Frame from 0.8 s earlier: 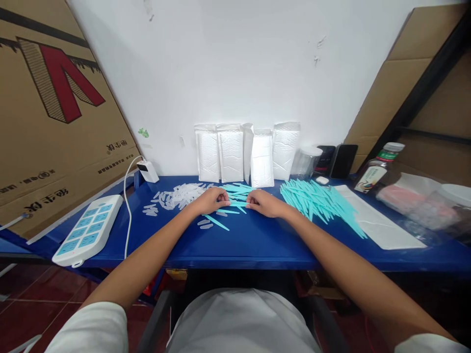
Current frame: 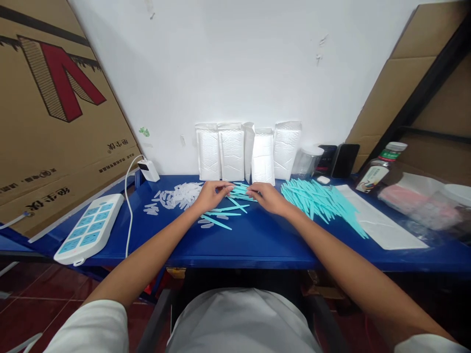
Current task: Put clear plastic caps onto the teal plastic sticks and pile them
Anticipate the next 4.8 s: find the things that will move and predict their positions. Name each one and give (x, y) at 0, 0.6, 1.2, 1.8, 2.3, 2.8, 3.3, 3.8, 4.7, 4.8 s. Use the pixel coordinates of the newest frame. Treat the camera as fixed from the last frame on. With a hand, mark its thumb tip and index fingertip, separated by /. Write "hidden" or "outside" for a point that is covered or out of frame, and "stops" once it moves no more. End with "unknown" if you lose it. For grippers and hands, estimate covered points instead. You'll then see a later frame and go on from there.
teal plastic stick: (242, 191) (311, 182) hidden hidden hidden hidden hidden hidden hidden hidden
small bunch of teal sticks: hidden hidden hidden hidden (241, 191) (241, 191) (240, 194) (251, 188) (242, 192) (242, 193)
left hand: (236, 188)/(236, 188) (195, 178)/(193, 180) (204, 182)/(204, 180) (225, 191)/(224, 192) (237, 190)/(233, 194) (235, 190)/(234, 193) (236, 192)/(234, 195) (230, 188)/(228, 194) (237, 190)/(230, 201) (236, 190)/(229, 200)
right hand: (246, 192)/(247, 199) (313, 188)/(316, 190) (245, 199)/(246, 195) (250, 197)/(253, 198) (244, 192)/(247, 196) (246, 191)/(244, 192) (243, 197)/(242, 200) (256, 187)/(255, 192) (248, 194)/(247, 201) (248, 194)/(248, 201)

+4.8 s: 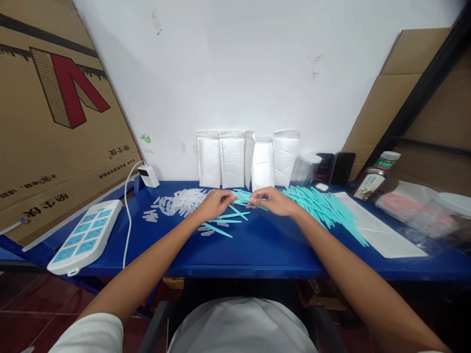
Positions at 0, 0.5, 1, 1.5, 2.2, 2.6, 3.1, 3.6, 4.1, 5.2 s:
small bunch of teal sticks: (244, 200) (302, 179) hidden hidden hidden hidden hidden hidden hidden hidden
left hand: (238, 196)/(230, 206) (188, 184)/(183, 189) (191, 189)/(187, 188) (222, 203)/(222, 200) (218, 207)/(215, 202) (229, 228)/(227, 224) (207, 216)/(203, 208) (204, 229)/(210, 193) (200, 215)/(204, 203) (216, 185)/(211, 190)
right hand: (249, 201)/(249, 208) (304, 182)/(304, 187) (292, 183)/(295, 187) (254, 197)/(254, 195) (260, 193)/(259, 196) (260, 194)/(259, 196) (260, 194)/(259, 197) (261, 194)/(260, 197) (258, 195)/(258, 198) (241, 214)/(245, 214)

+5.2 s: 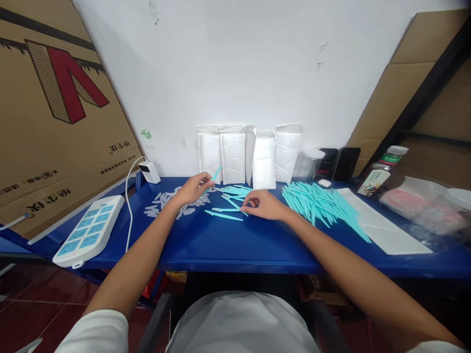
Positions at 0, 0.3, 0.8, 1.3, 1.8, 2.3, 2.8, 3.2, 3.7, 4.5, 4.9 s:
teal plastic stick: (229, 217) (223, 224) (246, 207) hidden hidden hidden hidden hidden hidden hidden hidden
teal plastic stick: (216, 175) (214, 168) (218, 199) (219, 198) (224, 192) (212, 183) (223, 189) (227, 194) (236, 197) (269, 180) hidden
teal plastic stick: hidden hidden hidden hidden (238, 204) (244, 199) (287, 174) hidden hidden hidden hidden
left hand: (215, 181)/(211, 185) (214, 176)/(212, 180) (221, 215)/(216, 211) (222, 211)/(217, 210) (233, 201)/(228, 205) (220, 187)/(213, 195) (227, 192)/(221, 198) (232, 197)/(224, 201) (238, 202)/(229, 207) (216, 183)/(208, 193) (194, 188)/(189, 189)
right hand: (241, 210)/(245, 209) (238, 224)/(243, 222) (261, 212)/(264, 213) unknown

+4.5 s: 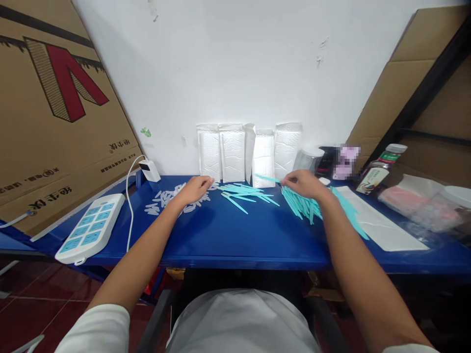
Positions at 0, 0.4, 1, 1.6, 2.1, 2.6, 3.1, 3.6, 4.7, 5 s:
small bunch of teal sticks: hidden hidden hidden hidden hidden (234, 191) (229, 172) (231, 173) (238, 183) (239, 182)
small bunch of teal sticks: hidden hidden hidden hidden hidden hidden (251, 181) (248, 186) (244, 174) (241, 175)
left hand: (215, 181)/(207, 192) (193, 186)/(189, 188) (229, 201)/(231, 193) (227, 190)/(226, 184) (227, 185)/(226, 190) (229, 184)/(225, 195) (214, 173)/(217, 184) (217, 174)/(219, 185) (232, 183)/(231, 197) (232, 184)/(231, 196)

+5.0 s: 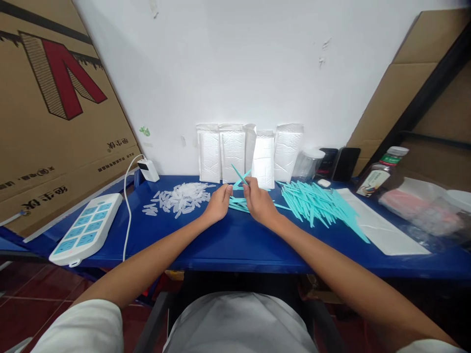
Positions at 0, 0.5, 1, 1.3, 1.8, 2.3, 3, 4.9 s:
small bunch of teal sticks: (240, 182) (232, 175) (237, 181) (239, 180) (240, 186) (238, 186) (239, 193) hidden
small bunch of teal sticks: (241, 176) (262, 176) (251, 188) (248, 192) (245, 192) (253, 179) (246, 196) (314, 185)
left hand: (233, 185)/(231, 196) (222, 174)/(222, 188) (231, 182)/(229, 194) (229, 182)/(230, 193) (232, 187)/(232, 196) (230, 186)/(227, 195) (235, 190)/(232, 195) (222, 179)/(219, 184)
right hand: (245, 185)/(243, 181) (258, 173)/(259, 180) (237, 194)/(236, 197) (237, 193)/(236, 195) (247, 190)/(247, 201) (258, 179)/(258, 183) (246, 195)/(247, 199) (311, 187)/(319, 189)

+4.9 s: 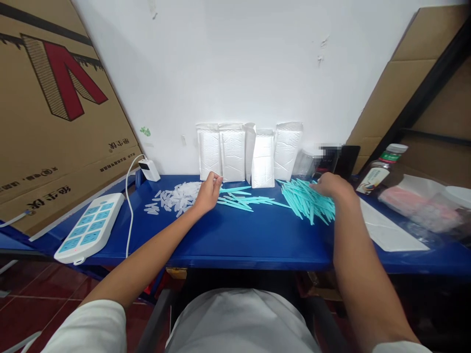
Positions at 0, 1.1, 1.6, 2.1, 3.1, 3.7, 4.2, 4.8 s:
small bunch of teal sticks: hidden (248, 184) (246, 187) (241, 191) (294, 181) hidden hidden hidden
left hand: (222, 178)/(219, 183) (216, 172)/(211, 179) (217, 176)/(213, 185) (231, 185)/(225, 191) (197, 168)/(184, 177) (210, 217)/(208, 208) (210, 202)/(206, 194) (228, 184)/(218, 198)
right hand: (311, 185)/(318, 186) (255, 184)/(261, 194) (253, 184)/(262, 195) (251, 188)/(262, 196) (294, 175)/(294, 176) (239, 209)/(247, 207) (247, 198)/(251, 201) (242, 195)/(246, 203)

